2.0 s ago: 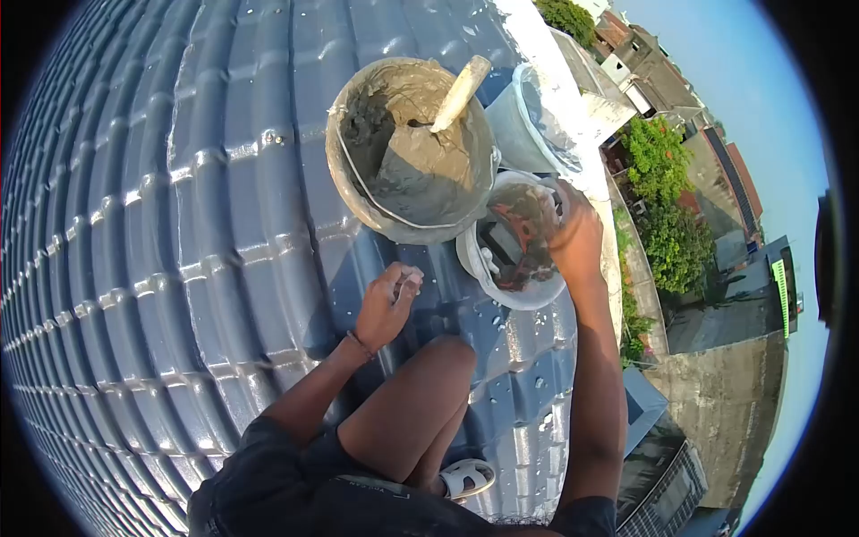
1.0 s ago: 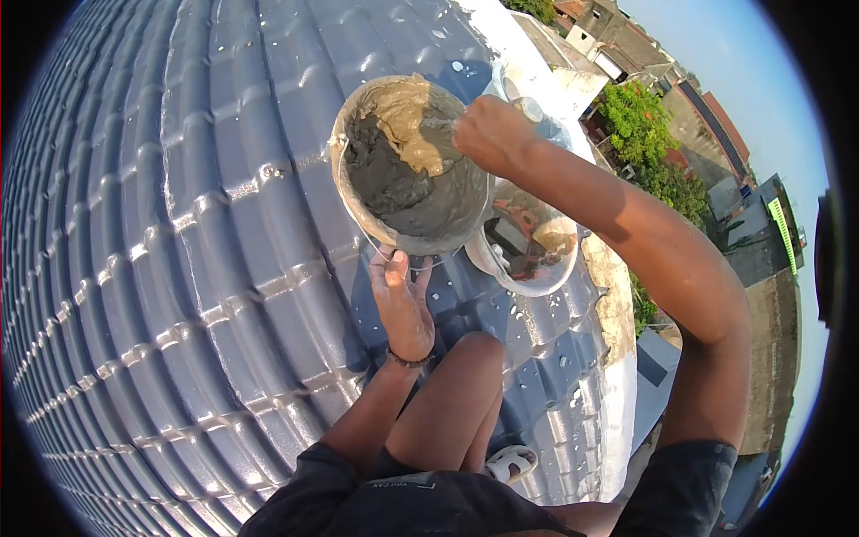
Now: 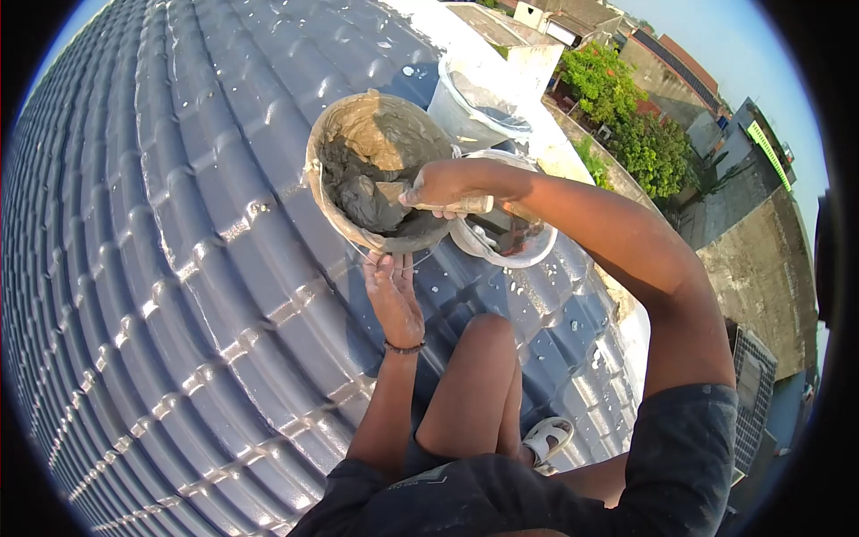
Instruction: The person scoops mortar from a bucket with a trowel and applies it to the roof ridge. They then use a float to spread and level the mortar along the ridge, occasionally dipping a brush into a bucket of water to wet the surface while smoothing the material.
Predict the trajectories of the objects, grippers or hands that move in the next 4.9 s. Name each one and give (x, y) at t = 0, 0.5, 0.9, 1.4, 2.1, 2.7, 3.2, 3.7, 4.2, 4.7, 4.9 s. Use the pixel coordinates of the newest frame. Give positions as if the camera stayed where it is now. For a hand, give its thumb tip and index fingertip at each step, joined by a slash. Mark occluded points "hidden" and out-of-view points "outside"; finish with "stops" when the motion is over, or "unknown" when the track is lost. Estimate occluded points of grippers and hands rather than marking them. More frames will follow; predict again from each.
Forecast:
wooden-handled trowel: (408, 199) (420, 175) (581, 172) (641, 261) (634, 284) (638, 282) (642, 278) (621, 189) (413, 133) (393, 160) (403, 164)
left hand: (382, 257)/(380, 240) (388, 255)/(380, 237) (397, 282)/(388, 260) (423, 271)/(380, 247) (422, 273)/(381, 250) (423, 270)/(384, 248) (420, 271)/(386, 248) (414, 278)/(380, 262) (411, 238)/(373, 224) (409, 230)/(359, 225) (410, 230)/(356, 227)
right hand: (400, 199)/(436, 213) (425, 171)/(435, 197) (591, 174)/(578, 193) (639, 264)/(636, 275) (626, 300)/(636, 290) (631, 296)/(640, 286) (637, 287)/(646, 281) (632, 213)/(627, 205) (434, 138)/(427, 131) (428, 156)/(439, 148) (420, 175)/(446, 166)

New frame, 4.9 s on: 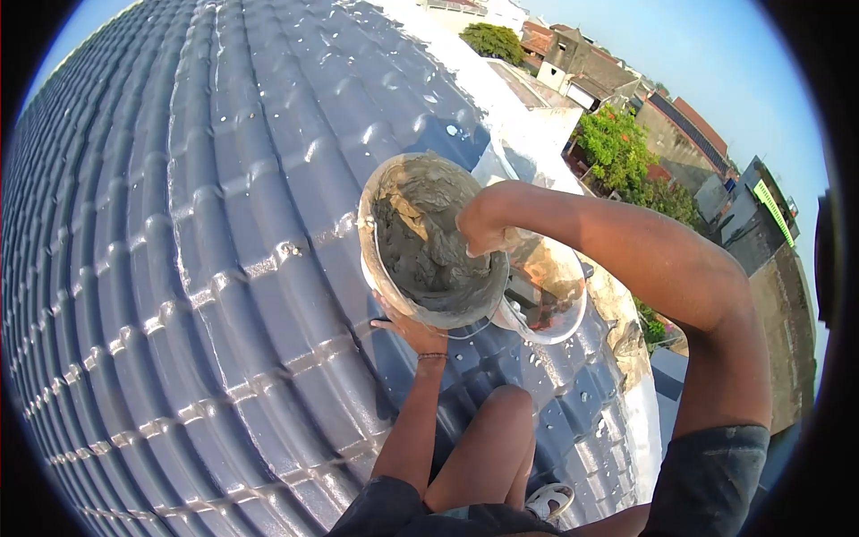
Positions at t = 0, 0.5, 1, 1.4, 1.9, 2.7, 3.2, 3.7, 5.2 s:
wooden-handled trowel: (463, 239) (479, 266) (521, 255) (626, 271) (582, 248) (619, 287) (620, 292) (637, 286) (480, 252)
dark rectangular hand float: (525, 291) (525, 291) (525, 291) (525, 291) (525, 291) (525, 291) (525, 291) (525, 291) (552, 264)
left hand: (442, 298)/(390, 288) (440, 299)/(392, 290) (436, 300)/(395, 287) (441, 295)/(386, 296) (440, 297)/(398, 297) (429, 307)/(413, 296) (433, 305)/(418, 295) (430, 305)/(419, 297) (424, 296)/(394, 295)
right hand: (476, 251)/(502, 245) (484, 266)/(500, 281) (551, 258)/(537, 268) (645, 286)/(625, 290) (612, 275)/(594, 269) (612, 309)/(621, 294) (615, 311)/(623, 293) (628, 300)/(639, 286) (552, 284)/(564, 257)

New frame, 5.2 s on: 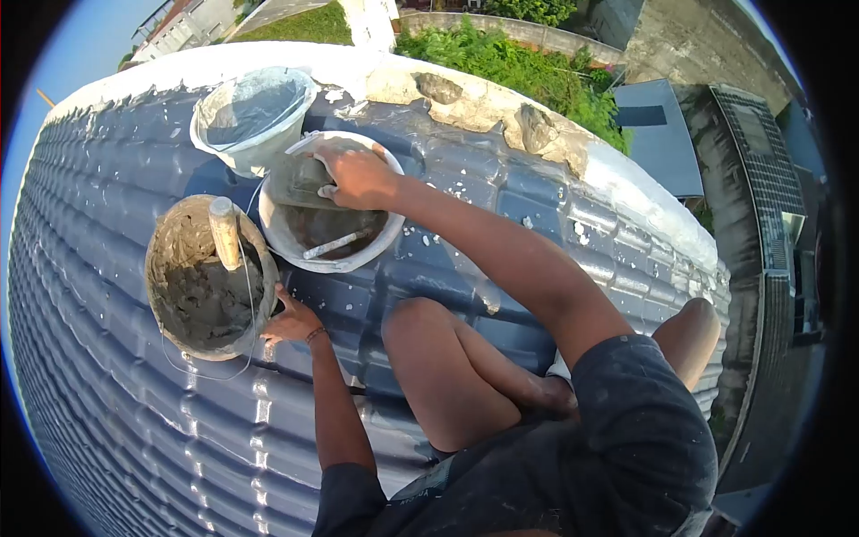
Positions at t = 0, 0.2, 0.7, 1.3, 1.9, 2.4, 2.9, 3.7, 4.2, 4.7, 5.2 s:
dark rectangular hand float: (306, 181) (324, 160) (561, 100) (559, 105) (542, 129) (562, 145) (539, 152) (567, 147) (576, 137) (570, 145) (577, 140)
left hand: (285, 284)/(252, 319) (278, 282)/(247, 329) (440, 268)/(425, 250) (478, 194)/(461, 168) (471, 198)/(460, 174) (470, 198)/(460, 176) stops
right hand: (328, 194)/(322, 155) (328, 160)/(337, 135) (566, 98)/(564, 94) (558, 105)/(567, 99) (555, 138)/(555, 119) (571, 162)/(578, 141) (552, 165)/(552, 145) (573, 155)/(585, 142) (574, 146)/(589, 136) (571, 157)/(587, 145) (571, 148)/(589, 142)

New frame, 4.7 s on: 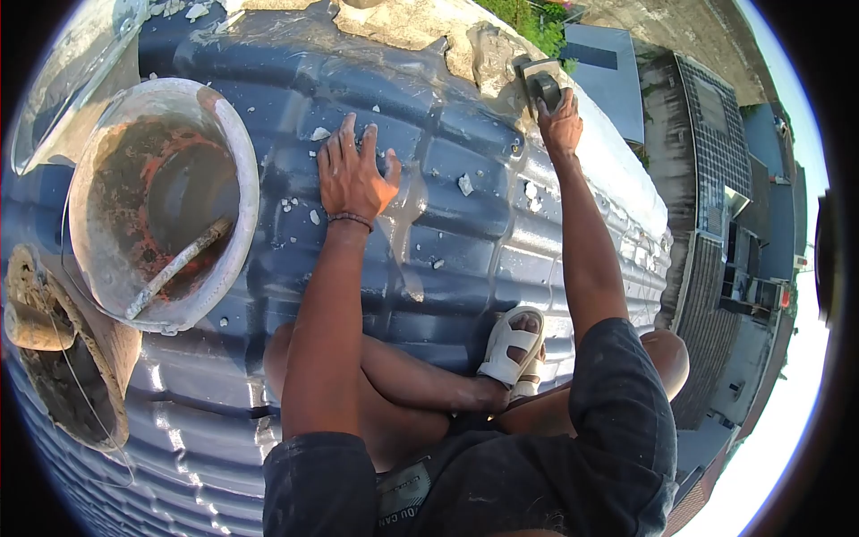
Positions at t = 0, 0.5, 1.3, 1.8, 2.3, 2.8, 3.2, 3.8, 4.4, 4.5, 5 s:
dark rectangular hand float: (541, 85) (554, 81) (546, 108) (562, 51) (545, 100) (558, 94) (581, 100) (571, 104) (557, 107) stops
right hand: (538, 99)/(564, 90) (543, 90)/(570, 88) (544, 114)/(564, 100) (552, 62)/(584, 60) (540, 112)/(563, 100) (551, 109)/(576, 106) (572, 98)/(596, 111) (560, 110)/(587, 118) (551, 115)/(579, 122) (560, 108)/(588, 115) (559, 111)/(584, 116)

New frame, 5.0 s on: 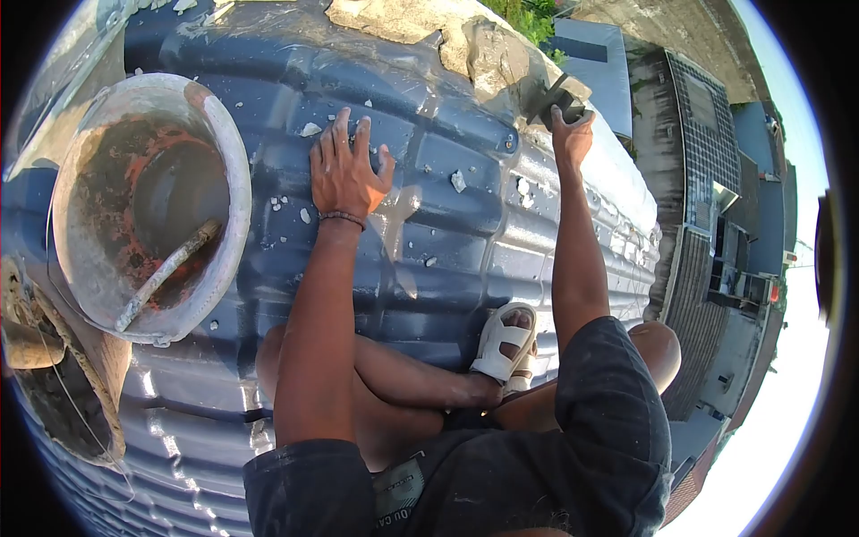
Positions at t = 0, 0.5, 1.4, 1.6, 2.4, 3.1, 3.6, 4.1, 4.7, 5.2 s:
dark rectangular hand float: (558, 103) (536, 55) (500, 32) (443, 56) (481, 76) (525, 73) (509, 78) (538, 59) (521, 47) (540, 51)
right hand: (553, 107)/(578, 113) (538, 48)/(551, 67) (494, 45)/(519, 27) (450, 75)/(462, 44) (482, 96)/(478, 66) (524, 94)/(538, 70) (519, 98)/(527, 71) (538, 52)/(559, 57) (520, 43)/(544, 41) (546, 43)/(548, 59)

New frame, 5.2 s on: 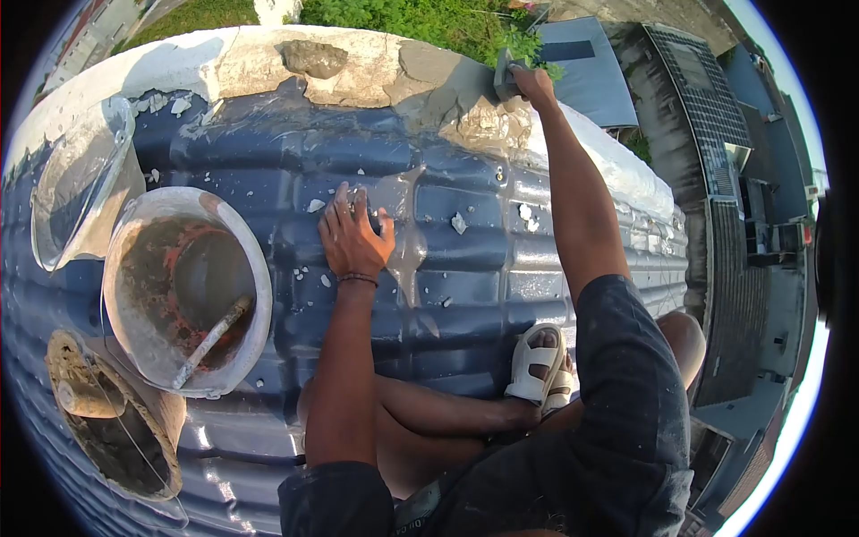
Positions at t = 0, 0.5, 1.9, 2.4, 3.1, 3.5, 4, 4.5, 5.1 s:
dark rectangular hand float: (507, 77) (542, 84) (434, 75) (434, 40) (448, 29) (400, 92) (398, 85) (444, 64) (302, 76)
right hand: (510, 66)/(517, 82) (545, 70)/(549, 86) (429, 65)/(458, 63) (429, 22)/(444, 44) (445, 18)/(466, 16) (396, 76)/(414, 52) (401, 92)/(401, 60) (463, 73)/(443, 49) (312, 62)/(278, 56)

